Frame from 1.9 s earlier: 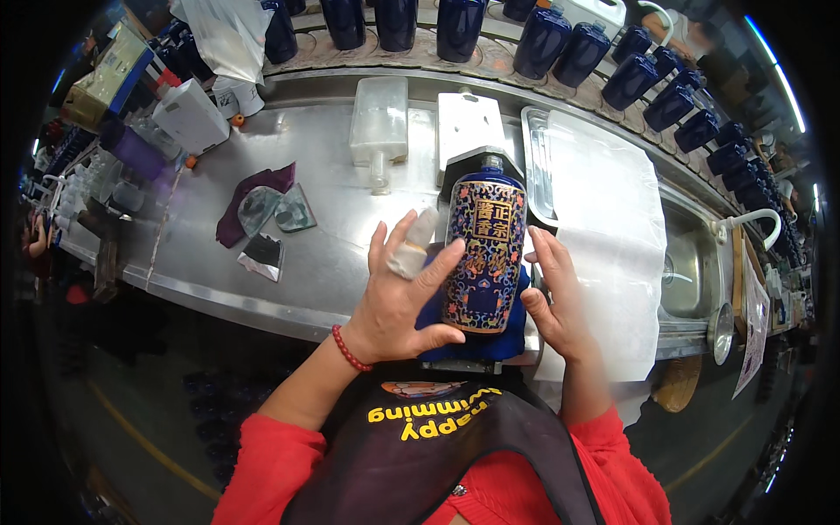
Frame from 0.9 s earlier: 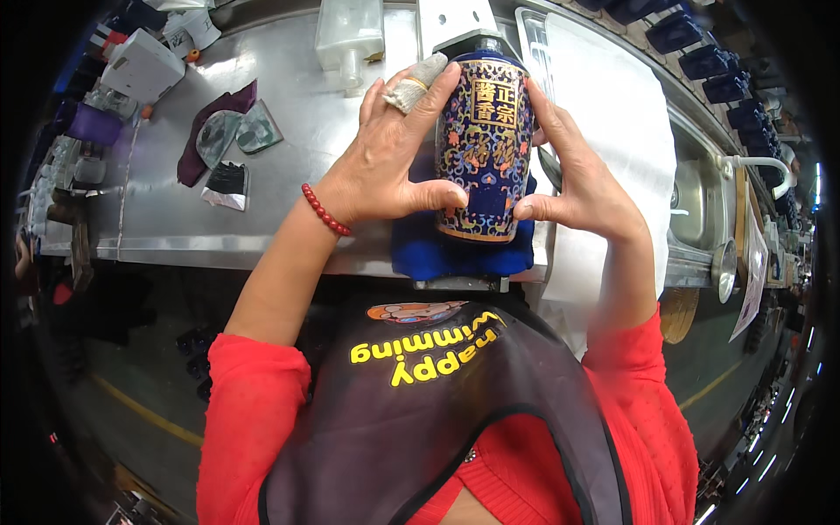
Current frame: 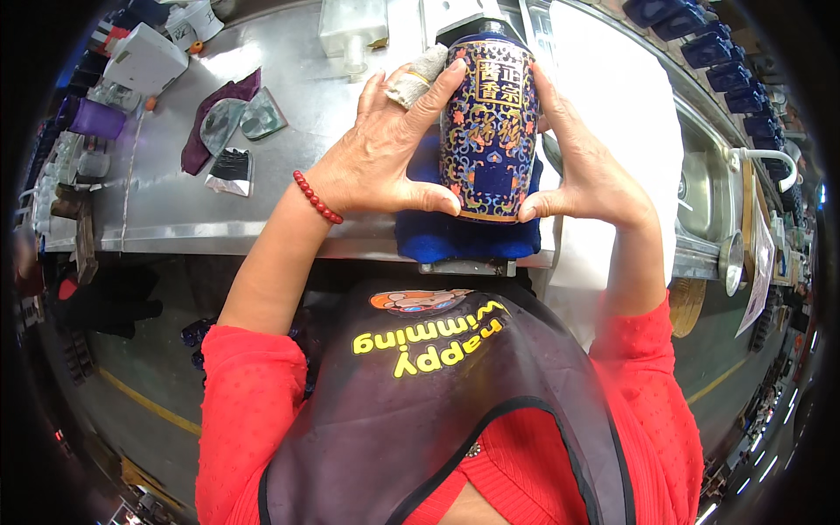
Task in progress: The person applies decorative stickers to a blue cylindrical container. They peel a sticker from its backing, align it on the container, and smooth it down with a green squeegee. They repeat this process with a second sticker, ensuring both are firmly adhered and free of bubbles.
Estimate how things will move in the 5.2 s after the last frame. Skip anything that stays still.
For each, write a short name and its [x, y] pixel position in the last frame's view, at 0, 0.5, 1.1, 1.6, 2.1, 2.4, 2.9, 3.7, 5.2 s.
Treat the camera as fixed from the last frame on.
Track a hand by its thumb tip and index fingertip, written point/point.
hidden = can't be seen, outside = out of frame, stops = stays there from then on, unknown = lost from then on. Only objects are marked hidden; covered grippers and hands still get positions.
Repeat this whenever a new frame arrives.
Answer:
green squeegee: [551, 151] [569, 153] [490, 176] [531, 36] [488, 238] [488, 159] [491, 188] [549, 137] [534, 145]
left hand: [456, 216]/[466, 68] [457, 218]/[456, 68] [484, 222]/[436, 117] [489, 230]/[436, 124] [483, 231]/[425, 124] [482, 230]/[423, 121] [480, 228]/[427, 124] [477, 229]/[430, 117] [496, 273]/[479, 180]
right hand: [514, 223]/[534, 66] [543, 176]/[553, 85] [506, 160]/[501, 142] [516, 47]/[536, 43] [511, 209]/[512, 200] [518, 165]/[511, 157] [508, 197]/[514, 182] [557, 111]/[547, 116] [544, 113]/[527, 117]

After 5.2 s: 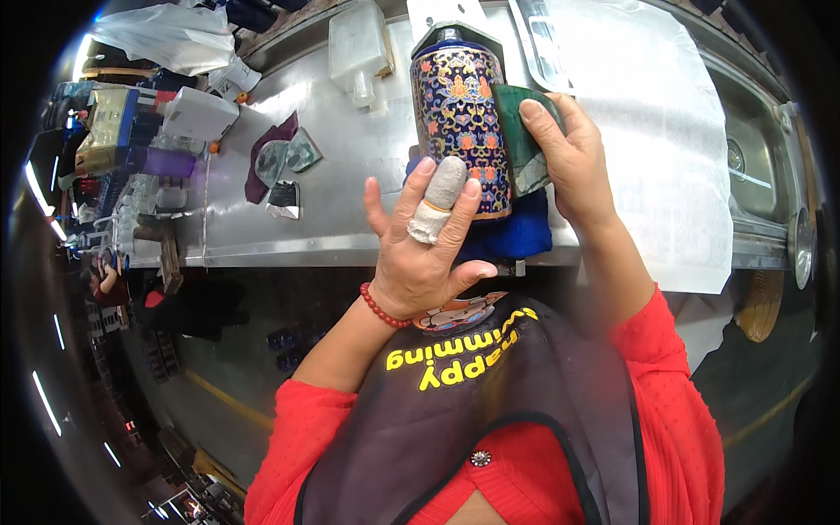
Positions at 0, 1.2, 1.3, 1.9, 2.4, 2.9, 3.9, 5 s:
green squeegee: [528, 136] [520, 204] [540, 173] [523, 122] [505, 80] [534, 66] [448, 125] [498, 183]
left hand: [500, 271]/[470, 182] [480, 291]/[483, 226] [471, 281]/[474, 201] [459, 135]/[443, 65] [466, 132]/[439, 59] [475, 143]/[451, 66] [475, 228]/[413, 152] [487, 222]/[411, 138]
right hand: [524, 101]/[518, 110] [521, 209]/[520, 189] [542, 191]/[540, 166] [541, 128]/[498, 62] [511, 89]/[499, 61] [525, 67]/[524, 47] [476, 135]/[465, 121] [495, 216]/[469, 188]

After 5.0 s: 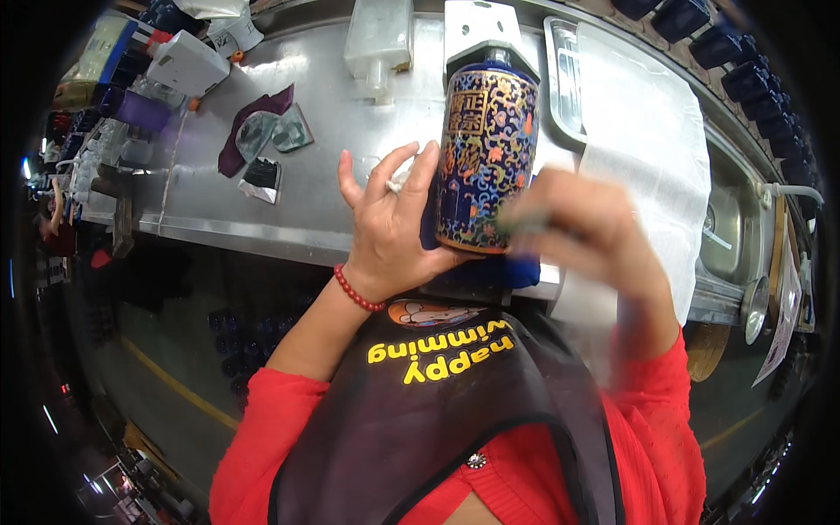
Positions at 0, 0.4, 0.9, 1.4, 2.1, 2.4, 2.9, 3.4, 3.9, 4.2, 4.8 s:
green squeegee: [522, 220] [545, 185] [537, 241] [496, 303] [553, 184] [528, 154] [521, 124] [550, 132] [540, 121] [536, 106] [547, 114]
left hand: [482, 247]/[428, 148] [472, 248]/[436, 142] [479, 252]/[437, 138] [468, 261]/[437, 137] [493, 264]/[472, 145] [507, 238]/[474, 121] [466, 250]/[431, 148] [471, 241]/[444, 147] [495, 252]/[447, 136] [493, 251]/[447, 132] [501, 210]/[470, 91]
right hand: [508, 251]/[497, 221] [549, 204]/[546, 174] [541, 259]/[544, 231] [509, 300]/[500, 286] [559, 175]/[560, 150] [537, 142]/[541, 89] [528, 115]/[526, 68] [557, 122]/[559, 77] [546, 108]/[545, 68] [545, 92]/[540, 49] [510, 151]/[521, 93]

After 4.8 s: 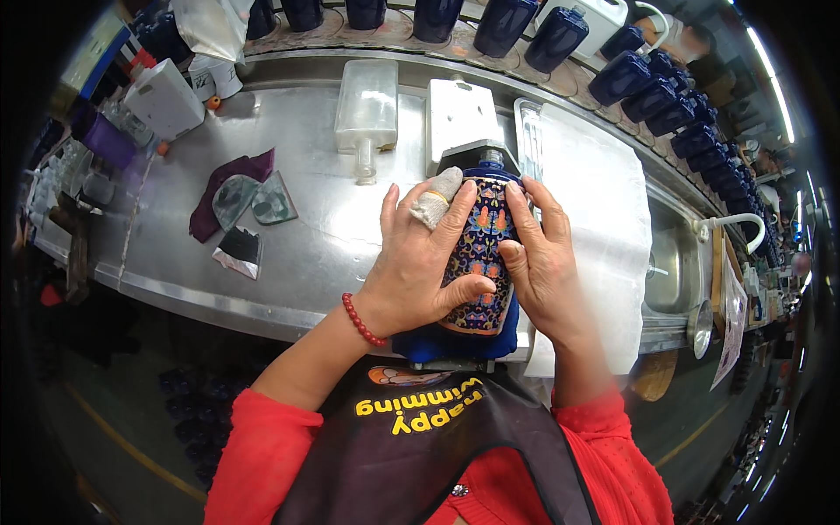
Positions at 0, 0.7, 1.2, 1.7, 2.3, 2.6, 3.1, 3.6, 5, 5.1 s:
green squeegee: [532, 210] [534, 208] [536, 217] [533, 242] [532, 251] [531, 264] [525, 267] [525, 272] [517, 321] [516, 321]
left hand: [495, 296]/[467, 187] [498, 295]/[472, 183] [493, 285]/[468, 183] [479, 279]/[477, 202] [482, 286]/[484, 208] [479, 307]/[482, 225] [472, 319]/[479, 231] [473, 318]/[479, 229] [452, 361]/[452, 308] [453, 358]/[454, 314]
right hand: [498, 242]/[510, 190] [493, 238]/[506, 185] [497, 247]/[513, 190] [498, 272]/[501, 218] [495, 285]/[496, 229] [495, 299]/[498, 244] [488, 310]/[497, 248] [483, 320]/[499, 244] [494, 347]/[484, 316] [490, 349]/[478, 321]

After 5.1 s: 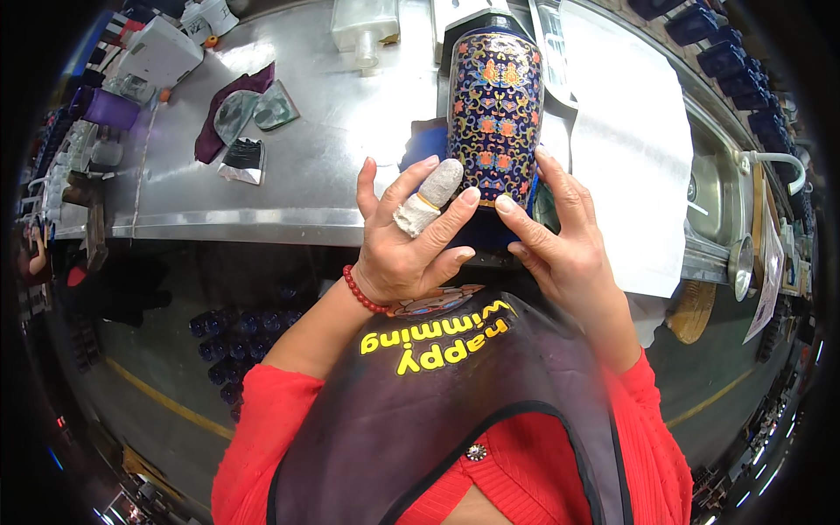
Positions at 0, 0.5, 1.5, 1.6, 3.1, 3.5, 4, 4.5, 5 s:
green squeegee: [545, 207] [565, 201] [486, 76] [470, 13] hidden hidden hidden [547, 67] [549, 69]
left hand: [471, 249]/[471, 196] [477, 248]/[480, 202] [479, 218]/[445, 142] [480, 220]/[445, 141] [522, 134]/[495, 67] [521, 134]/[494, 70] [526, 132]/[497, 66] [526, 130]/[495, 58] [517, 122]/[486, 45]
right hand: [517, 243]/[498, 202] [546, 202]/[555, 166] [477, 74]/[478, 68] [484, 67]/[489, 55] [567, 107]/[536, 53] unknown

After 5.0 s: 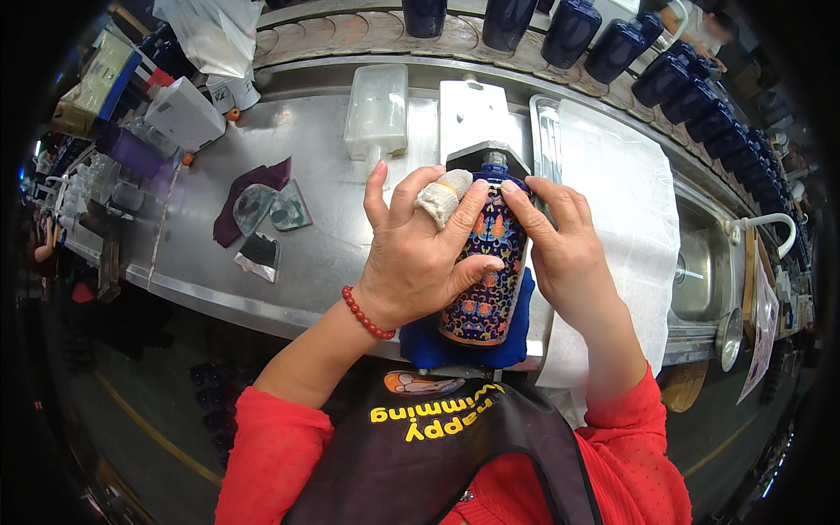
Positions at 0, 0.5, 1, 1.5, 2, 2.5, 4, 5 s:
green squeegee: [538, 203] [540, 210] [539, 216] [540, 228] [539, 239] [540, 234] hidden [540, 227]
left hand: [502, 265]/[481, 185] [497, 277]/[475, 191] [496, 293]/[476, 202] [493, 309]/[468, 204] [495, 314]/[471, 208] [500, 311]/[475, 204] [508, 301]/[495, 218] [495, 293]/[476, 203]
right hand: [540, 238]/[508, 189] [538, 246]/[507, 193] [540, 253]/[502, 203] [540, 262]/[504, 214] [538, 269]/[499, 225] [538, 265]/[499, 221] [544, 256]/[520, 201] [540, 259]/[506, 208]

